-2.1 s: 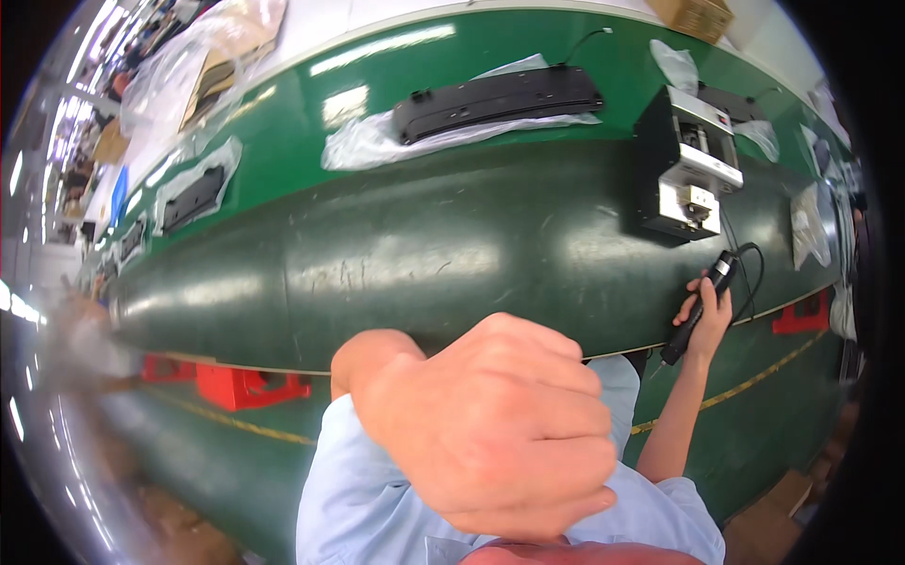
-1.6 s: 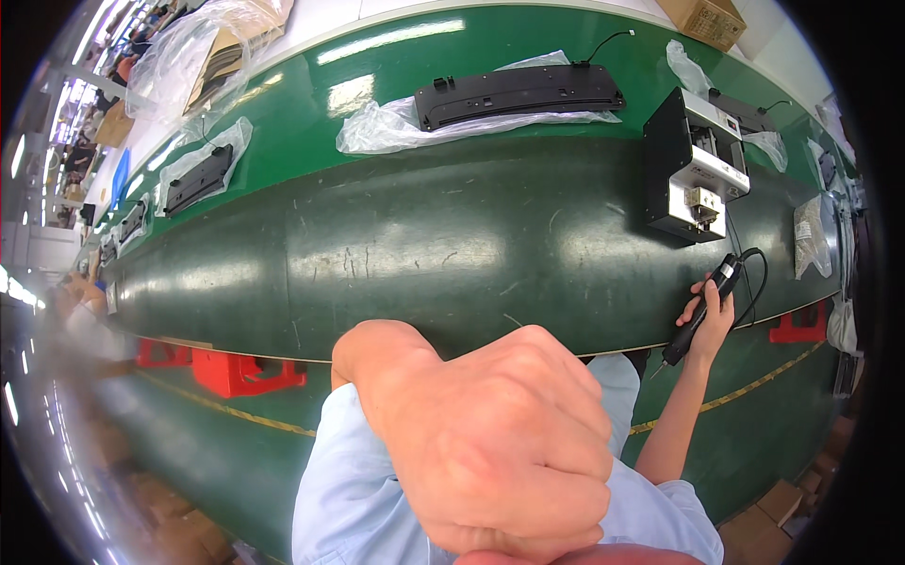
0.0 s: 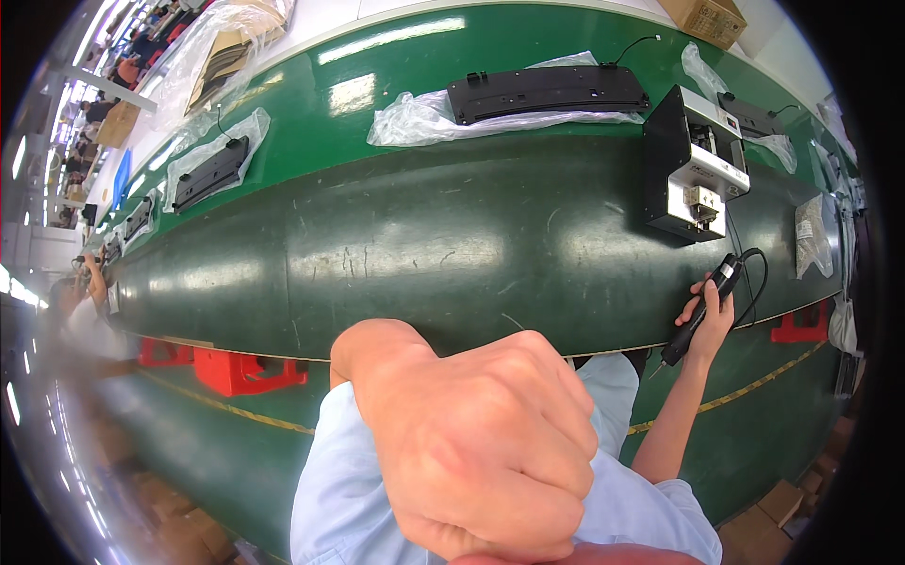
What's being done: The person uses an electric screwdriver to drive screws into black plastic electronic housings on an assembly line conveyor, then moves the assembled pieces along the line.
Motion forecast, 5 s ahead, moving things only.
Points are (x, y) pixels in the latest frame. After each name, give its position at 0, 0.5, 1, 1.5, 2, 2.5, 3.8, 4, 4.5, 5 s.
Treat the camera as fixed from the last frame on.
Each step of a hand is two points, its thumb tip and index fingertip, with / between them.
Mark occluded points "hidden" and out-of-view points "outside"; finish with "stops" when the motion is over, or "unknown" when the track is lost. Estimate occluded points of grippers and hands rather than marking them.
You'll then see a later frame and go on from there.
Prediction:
black electric screwdriver: hidden (705, 306) (704, 308) (702, 305) (703, 305) (702, 299) (765, 232) (744, 235) (733, 227) (764, 264)
black plastic housing: (211, 172) (211, 172) (211, 172) (211, 172) (259, 111) (453, 45) (642, 286) (629, 288) stops
clear plastic bag: (223, 150) (223, 150) (223, 150) (223, 150) (287, 111) (390, 92) (523, 204) stops
left hand: outside/(501, 496) (566, 562)/(495, 499) (567, 184)/(523, 219) (267, 163)/(246, 177) (322, 124)/(322, 126) (370, 129)/(353, 82) (618, 313)/(632, 257) stops

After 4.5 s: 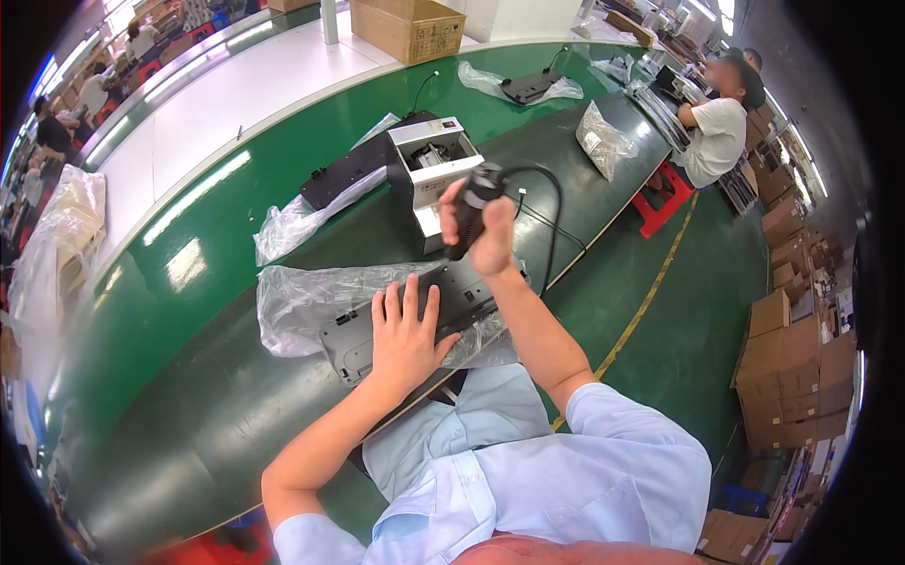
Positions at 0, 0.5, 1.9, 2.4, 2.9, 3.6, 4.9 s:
black electric screwdriver: (472, 206) (517, 210) (537, 188) (535, 185) (552, 222) (562, 233) (419, 239)
right hand: (502, 205)/(448, 201) (559, 208)/(491, 196) (567, 179)/(518, 176) (570, 189)/(505, 173) (598, 224)/(530, 206) (596, 234)/(541, 229) (448, 234)/(393, 241)

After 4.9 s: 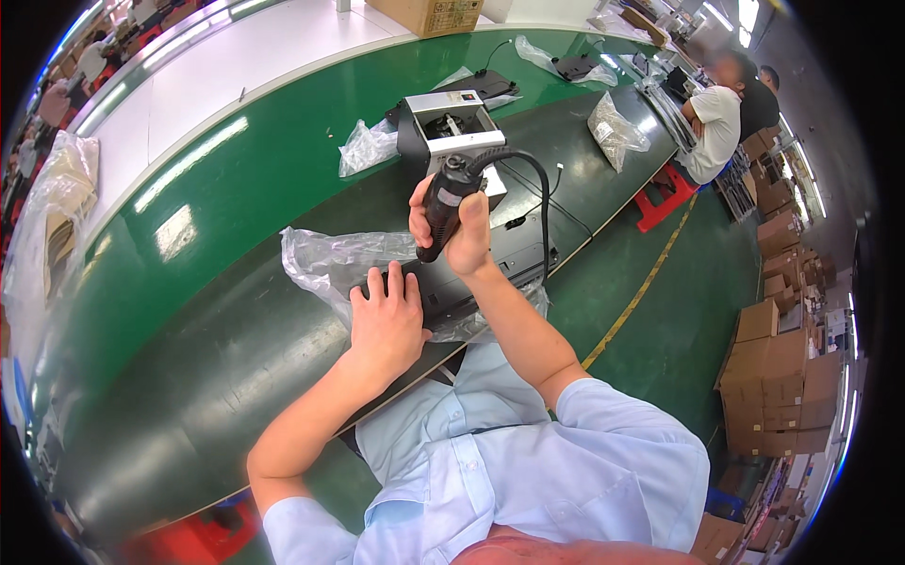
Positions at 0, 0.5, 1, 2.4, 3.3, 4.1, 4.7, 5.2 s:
black electric screwdriver: (445, 202) (529, 171) (524, 187) (506, 183) (453, 185) (496, 228) (418, 293) (559, 239)
black plastic housing: (455, 277) (466, 270) (470, 278) (471, 274) (472, 274) (470, 276) (472, 277) (426, 278)
clear plastic bag: (351, 263) (358, 259) (353, 253) (351, 250) (351, 250) (351, 250) (351, 250) (329, 249)
left hand: (420, 337)/(407, 276) (438, 326)/(426, 274) (401, 310)/(366, 284) (394, 310)/(364, 298) (396, 310)/(364, 298) (396, 309)/(364, 294) (386, 300)/(364, 296) (333, 305)/(317, 306)
right hand: (479, 198)/(415, 204) (573, 188)/(500, 153) (569, 192)/(495, 169) (557, 185)/(479, 167) (497, 187)/(413, 180) (551, 232)/(462, 218) (449, 313)/(385, 306) (614, 227)/(533, 231)

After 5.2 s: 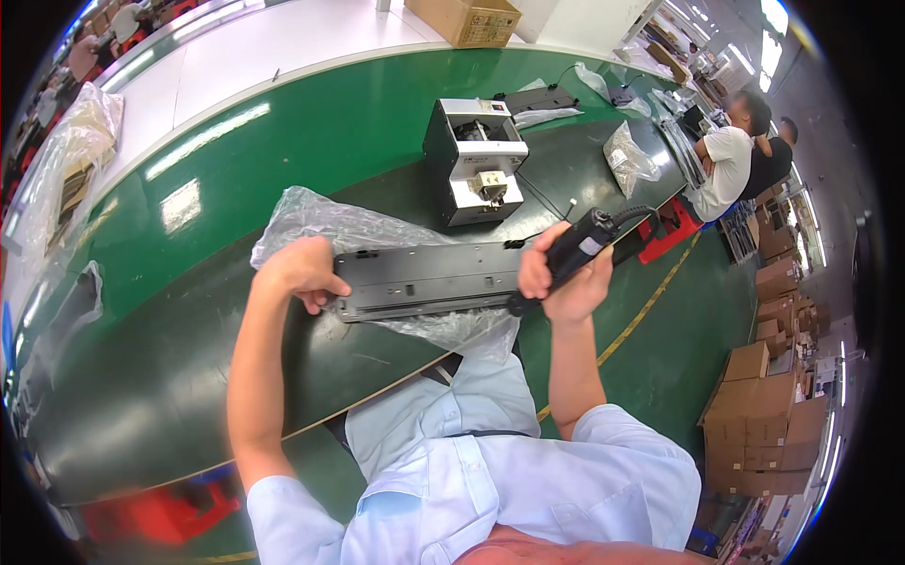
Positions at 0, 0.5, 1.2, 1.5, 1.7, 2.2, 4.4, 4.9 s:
black plastic housing: (436, 278) (479, 265) (273, 187) (214, 173) stops
clear plastic bag: (346, 237) (339, 233) (206, 209) (264, 201) (299, 140) stops
left hand: (340, 293)/(324, 293) (419, 321)/(433, 245) (276, 230)/(271, 185) (337, 209)/(343, 194) (371, 222)/(377, 214) (355, 217)/(364, 213) unknown
right hand: (621, 249)/(545, 245) (561, 225)/(550, 234) (558, 227)/(550, 238) (565, 226)/(556, 236) stops

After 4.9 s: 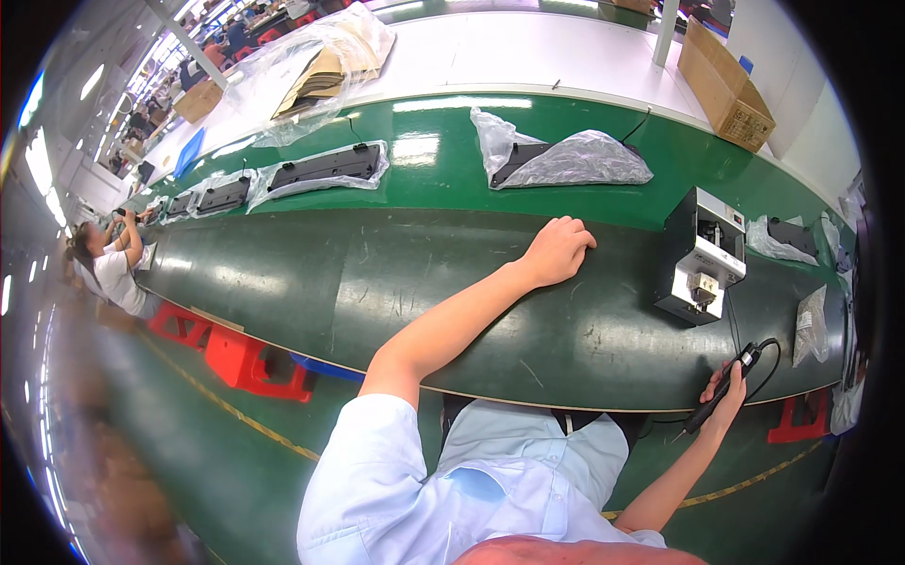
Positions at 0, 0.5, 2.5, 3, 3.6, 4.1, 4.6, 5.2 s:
black plastic housing: (325, 168) (325, 168) (325, 168) (325, 168) (325, 168) (325, 168) (384, 160) (652, 347)
clear plastic bag: (328, 184) (328, 184) (328, 184) (328, 184) (328, 184) (328, 184) (405, 173) (540, 317)

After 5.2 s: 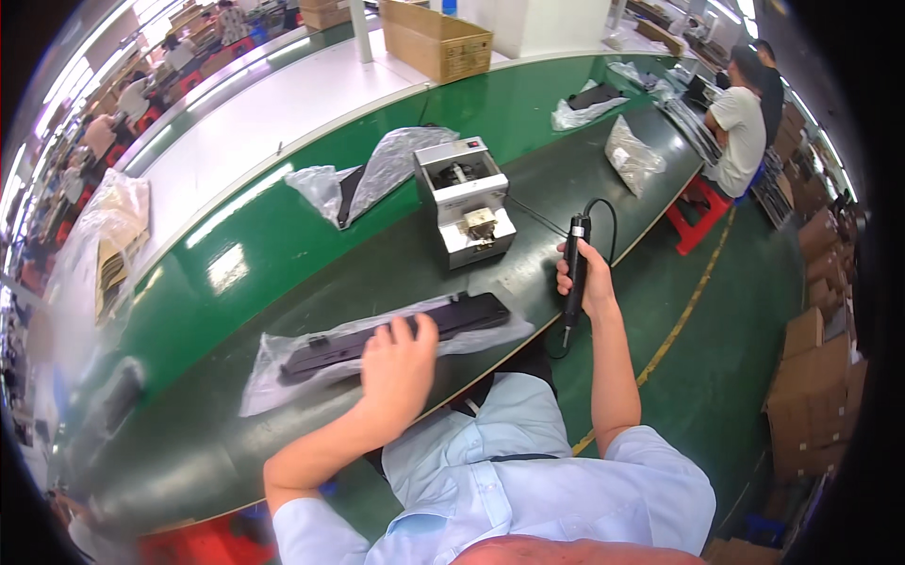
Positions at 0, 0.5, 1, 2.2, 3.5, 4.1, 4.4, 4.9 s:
black electric screwdriver: (575, 268) (566, 227) (515, 216) (539, 258) (560, 215) (547, 210) (517, 204) (595, 260)
black plastic housing: (396, 336) (456, 314) (433, 317) (432, 322) hidden (439, 316) (437, 319) (452, 315)
left hand: (416, 350)/(416, 319) (475, 350)/(467, 306) stops
right hand: (582, 240)/(562, 249) (589, 246)/(541, 190) (551, 216)/(491, 202) (580, 260)/(518, 246) (590, 208)/(544, 201) (578, 209)/(523, 196) (550, 196)/(497, 195) (634, 263)/(577, 246)

